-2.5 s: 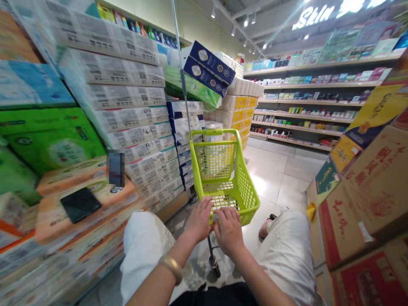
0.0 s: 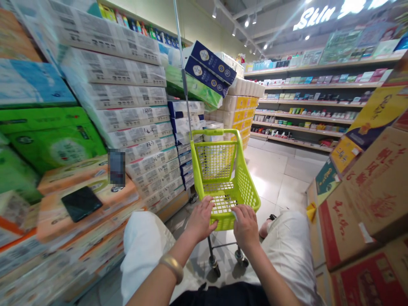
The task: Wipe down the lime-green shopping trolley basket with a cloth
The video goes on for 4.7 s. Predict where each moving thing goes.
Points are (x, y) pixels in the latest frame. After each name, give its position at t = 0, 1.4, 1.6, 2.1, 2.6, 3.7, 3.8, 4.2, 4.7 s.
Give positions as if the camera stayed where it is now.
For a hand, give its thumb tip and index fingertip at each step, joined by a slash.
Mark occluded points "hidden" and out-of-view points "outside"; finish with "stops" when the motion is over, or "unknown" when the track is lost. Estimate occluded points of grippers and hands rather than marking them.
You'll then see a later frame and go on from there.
small white cloth: (235, 213) (224, 213) (236, 210) (226, 215) (223, 215) (233, 216) (231, 218) (231, 228) (232, 226)
left hand: (215, 222)/(216, 208) (213, 222)/(215, 212) (213, 223)/(215, 212) (212, 223)/(215, 212) (211, 223)/(214, 212) (208, 226)/(213, 213) (205, 226)/(211, 214) (202, 234)/(210, 220) (195, 223)/(204, 210)
right hand: (238, 218)/(230, 209) (229, 218)/(220, 214) (242, 217)/(232, 211) (232, 220)/(221, 212) (227, 219)/(218, 213) (239, 220)/(229, 215) (238, 221)/(227, 216) (237, 232)/(226, 227) (239, 230)/(226, 223)

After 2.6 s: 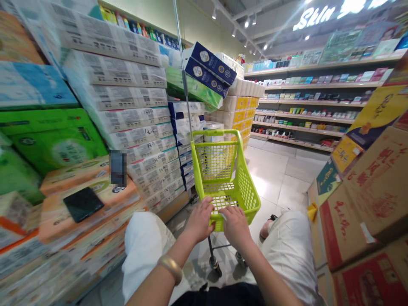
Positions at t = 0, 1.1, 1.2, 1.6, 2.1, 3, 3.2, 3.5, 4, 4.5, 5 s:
lime-green shopping trolley: (224, 178) (223, 180) (223, 181) (225, 185) (226, 184) (225, 182) (225, 183) (224, 184) (222, 186) stops
small white cloth: (223, 215) (234, 217) (232, 218) (231, 228) (232, 226) (232, 210) (228, 220) (234, 211) (233, 211) (229, 215) (232, 209)
left hand: (212, 224)/(215, 212) (208, 226)/(213, 214) (206, 227)/(211, 214) (203, 235)/(210, 221) (195, 224)/(205, 211) (212, 233)/(223, 218) (215, 236)/(223, 224) (214, 240)/(221, 229) (211, 243)/(217, 234) stops
right hand: (228, 220)/(218, 213) (239, 221)/(229, 216) (238, 222)/(227, 217) (238, 232)/(227, 228) (240, 231)/(227, 223) (237, 213)/(224, 209) (233, 221)/(221, 216) (237, 213)/(226, 211) (234, 214)/(225, 211) (231, 218)/(220, 214) (233, 212)/(225, 212)

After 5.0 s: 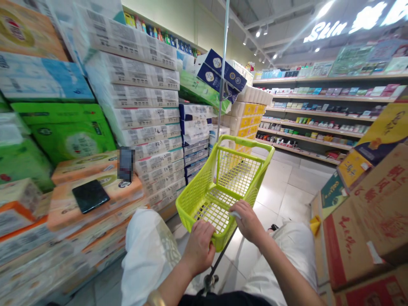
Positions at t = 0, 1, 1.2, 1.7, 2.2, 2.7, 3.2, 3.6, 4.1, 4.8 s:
small white cloth: (235, 214) (231, 221) (225, 230) (227, 227) (229, 224) (233, 223) (231, 220) (229, 224) (233, 216) (225, 225)
right hand: (237, 217)/(228, 216) (234, 221)/(226, 223) (230, 230)/(222, 233) (231, 227)/(222, 230) (233, 225)/(225, 226) (234, 225)/(226, 226) (232, 223)/(225, 223) (232, 225)/(224, 225) (236, 218)/(227, 218) (232, 224)/(223, 225)

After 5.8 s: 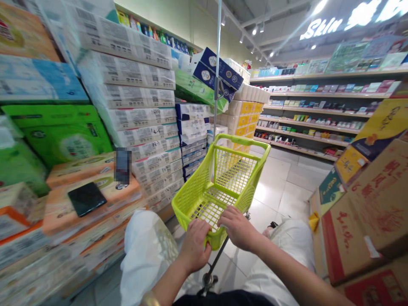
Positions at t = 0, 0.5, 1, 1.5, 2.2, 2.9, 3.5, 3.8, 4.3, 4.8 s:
lime-green shopping trolley: (221, 188) (222, 187) (222, 189) (222, 189) (222, 188) (220, 191) (220, 197) stops
small white cloth: (222, 226) (226, 223) (228, 218) (234, 214) (225, 224) hidden hidden hidden hidden hidden
left hand: (207, 245)/(212, 237) (207, 245)/(212, 237) (207, 246)/(212, 238) (207, 248)/(212, 240) (206, 245)/(213, 237) (188, 233)/(190, 239) (210, 238)/(212, 216) (211, 238)/(213, 220) (210, 238)/(213, 219) (208, 238)/(211, 218)
right hand: (227, 225)/(218, 228) (231, 222)/(222, 224) (232, 217)/(224, 220) (235, 212)/(228, 215) (227, 222)/(221, 225) (227, 214)/(218, 214) (227, 211)/(223, 212) (219, 217)/(215, 219) (219, 217)/(214, 219) (222, 215)/(216, 215)

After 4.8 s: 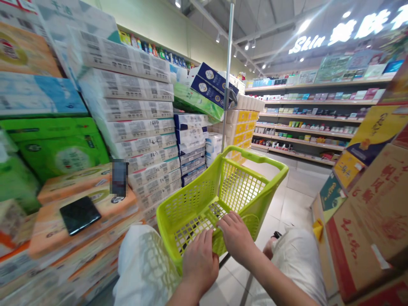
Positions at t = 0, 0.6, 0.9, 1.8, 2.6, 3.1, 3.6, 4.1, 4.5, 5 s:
left hand: (209, 254)/(212, 231) (208, 255)/(211, 231) (208, 255)/(211, 232) (209, 253)/(212, 230) (208, 252)/(212, 231) (208, 251)/(212, 230) (206, 249)/(210, 230) (205, 248)/(210, 228) (205, 246)/(209, 228) (205, 244)/(210, 226)
right hand: (224, 227)/(218, 228) (234, 219)/(226, 219) (221, 229)/(215, 231) (220, 231)/(214, 232) (230, 223)/(223, 225) (225, 228)/(217, 228) (221, 229)/(215, 228) (219, 229)/(212, 228) (230, 220)/(224, 220) (234, 217)/(227, 217)

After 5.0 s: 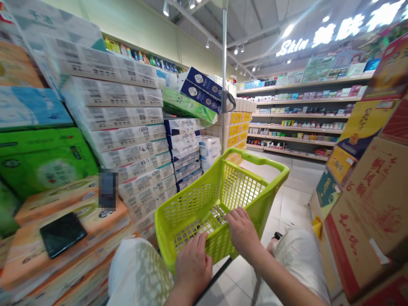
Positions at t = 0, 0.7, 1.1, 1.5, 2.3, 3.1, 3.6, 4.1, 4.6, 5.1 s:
lime-green shopping trolley: (219, 210) (220, 210) (220, 210) (218, 209) (218, 208) (223, 200) (226, 196) (225, 194) (225, 194) (223, 192)
small white cloth: hidden hidden hidden hidden hidden hidden (241, 202) (240, 201) (248, 197) (230, 208)
left hand: (202, 255)/(207, 235) (202, 251)/(207, 235) (203, 240)/(207, 235) (199, 238)/(204, 233) (200, 235)/(204, 231) (200, 225)/(203, 224) (201, 221)/(204, 220) (201, 218)/(204, 218) (219, 223)/(221, 210) (213, 224)/(218, 212)
right hand: (230, 223)/(223, 223) (219, 232)/(214, 233) (224, 228)/(218, 227) (225, 222)/(219, 223) (221, 225)/(214, 225) (240, 207)/(233, 206) (242, 203)/(236, 202) (242, 201)/(235, 200) (251, 199)/(242, 196) (235, 209)/(227, 207)

